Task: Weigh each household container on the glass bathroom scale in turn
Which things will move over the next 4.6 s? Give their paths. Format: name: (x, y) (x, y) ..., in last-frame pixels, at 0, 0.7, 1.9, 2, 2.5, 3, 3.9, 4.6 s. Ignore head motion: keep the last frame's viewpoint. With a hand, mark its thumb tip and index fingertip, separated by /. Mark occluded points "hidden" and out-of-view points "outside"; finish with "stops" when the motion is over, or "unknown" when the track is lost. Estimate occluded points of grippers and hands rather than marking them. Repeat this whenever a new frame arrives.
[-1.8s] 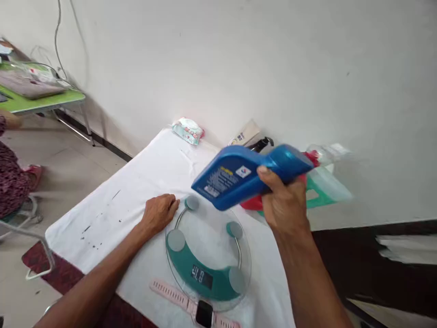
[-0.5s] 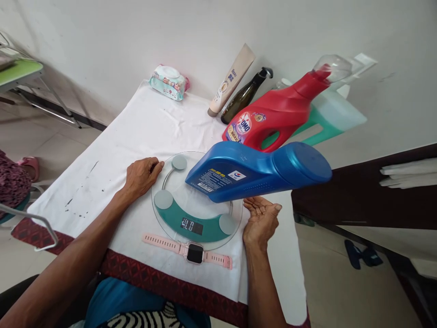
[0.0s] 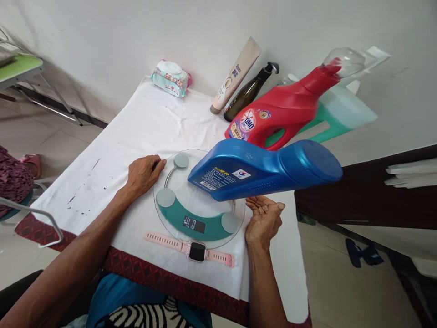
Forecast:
blue shampoo bottle: (253, 169) (239, 171) (301, 167) stops
pack of wet wipes: (171, 78) (171, 78) (171, 78) (171, 78) (165, 78) (171, 91) (213, 185) (213, 186)
right hand: (287, 203)/(256, 196) (244, 169)/(274, 151) (290, 142)/(350, 127) (234, 111)/(258, 97) (164, 88)/(176, 69) (170, 97)/(181, 86) (212, 205)/(237, 178) (273, 217)/(255, 222)

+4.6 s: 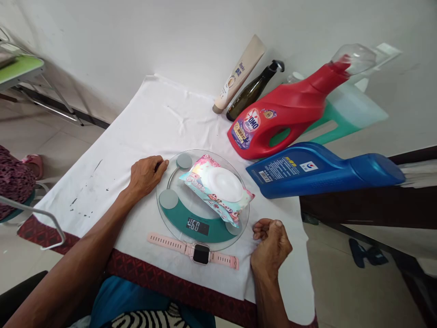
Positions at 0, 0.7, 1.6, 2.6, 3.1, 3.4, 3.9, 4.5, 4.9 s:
blue shampoo bottle: (314, 170) (314, 170) (314, 170) (317, 166) (247, 168) (244, 168) (252, 167) stops
pack of wet wipes: (216, 188) (216, 188) (292, 233) (298, 244) stops
right hand: (278, 219)/(259, 224) (259, 217)/(276, 201) (279, 239)/(310, 244) (346, 154)/(372, 162) (252, 164)/(271, 175) (262, 166)/(272, 162) (264, 221)/(248, 229) (255, 220)/(247, 230) (247, 178)/(279, 159)

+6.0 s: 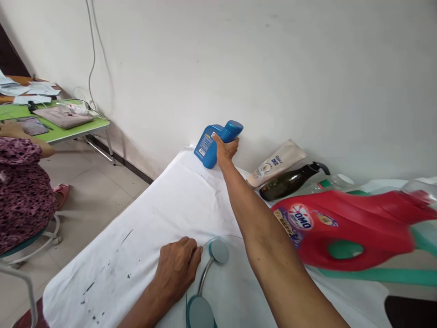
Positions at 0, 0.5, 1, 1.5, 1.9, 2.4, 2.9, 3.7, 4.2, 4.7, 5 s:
beige conditioner tube: (277, 163) (277, 163) (273, 164) (296, 194) (309, 273) (319, 274) (319, 274) (310, 287) (255, 165) (241, 145) (241, 144)
right hand: (211, 135)/(225, 136) (249, 157)/(278, 152) (282, 156)/(292, 152) (321, 188)/(325, 192) (349, 314)/(347, 311) outside outside (292, 312)/(298, 292) (255, 161)/(257, 164) (239, 143)/(241, 145) (239, 147)/(248, 147)

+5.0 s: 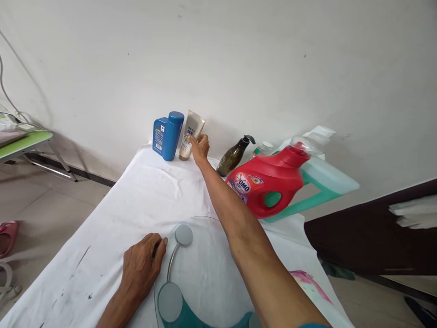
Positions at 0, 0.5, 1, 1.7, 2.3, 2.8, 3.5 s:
dark green pump bottle: (233, 157) (233, 157) (232, 157) (237, 233) (243, 270) (235, 251) (235, 251)
right hand: (189, 136)/(197, 135) (236, 122)/(245, 126) (233, 145)/(240, 141) (242, 222)/(244, 210) (249, 288)/(252, 248) (288, 319)/(270, 279) outside/(280, 312)

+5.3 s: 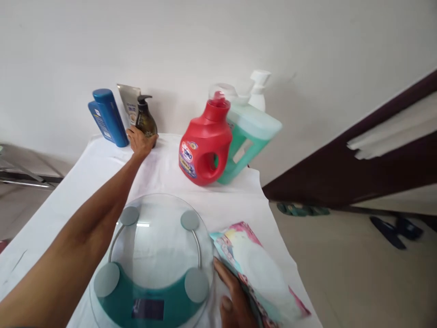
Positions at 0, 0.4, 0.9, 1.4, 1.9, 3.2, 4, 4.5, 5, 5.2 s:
pack of wet wipes: (261, 272) (261, 272) (268, 284) (249, 243) (158, 253) (150, 265) (150, 265) (149, 268) (148, 246) (119, 187)
left hand: (156, 138)/(138, 128) (241, 224)/(239, 172) (230, 266)/(261, 256) (220, 249)/(229, 219) (149, 274)/(145, 245) (94, 231)/(109, 225) (92, 244)/(102, 222) (139, 311)/(133, 230) (137, 272)/(131, 234) (118, 204)/(100, 184)
right hand: (222, 295)/(215, 263) (217, 295)/(214, 265) (225, 300)/(212, 275) (221, 299)/(210, 269) (221, 298)/(210, 270) (222, 239)/(203, 228) (222, 242)/(201, 229) (202, 259)/(189, 237) (211, 240)/(204, 220) (216, 237)/(208, 218)

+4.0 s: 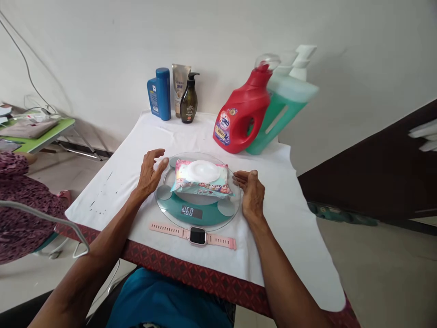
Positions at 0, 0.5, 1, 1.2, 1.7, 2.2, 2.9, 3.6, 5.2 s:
pack of wet wipes: (201, 178) (202, 179) (200, 169) (177, 134) (170, 116) (169, 121) stops
red OMO detergent bottle: (243, 113) (243, 113) (243, 113) (243, 113) (243, 113) (243, 113) (242, 116) (247, 129) (256, 147)
left hand: (168, 157)/(167, 152) (194, 201)/(192, 155) (191, 184)/(189, 159) (176, 146)/(165, 130) (170, 127)/(158, 111) (191, 137)/(184, 126) (172, 152)/(175, 155) (173, 154)/(176, 158) (174, 157)/(176, 157)
right hand: (258, 170)/(236, 174) (242, 175)/(228, 173) (248, 172)/(240, 167) (252, 170)/(243, 167) (253, 168)/(243, 168) (266, 153)/(255, 157) (239, 105)/(250, 123) (251, 120)/(266, 151) (260, 174)/(258, 191)

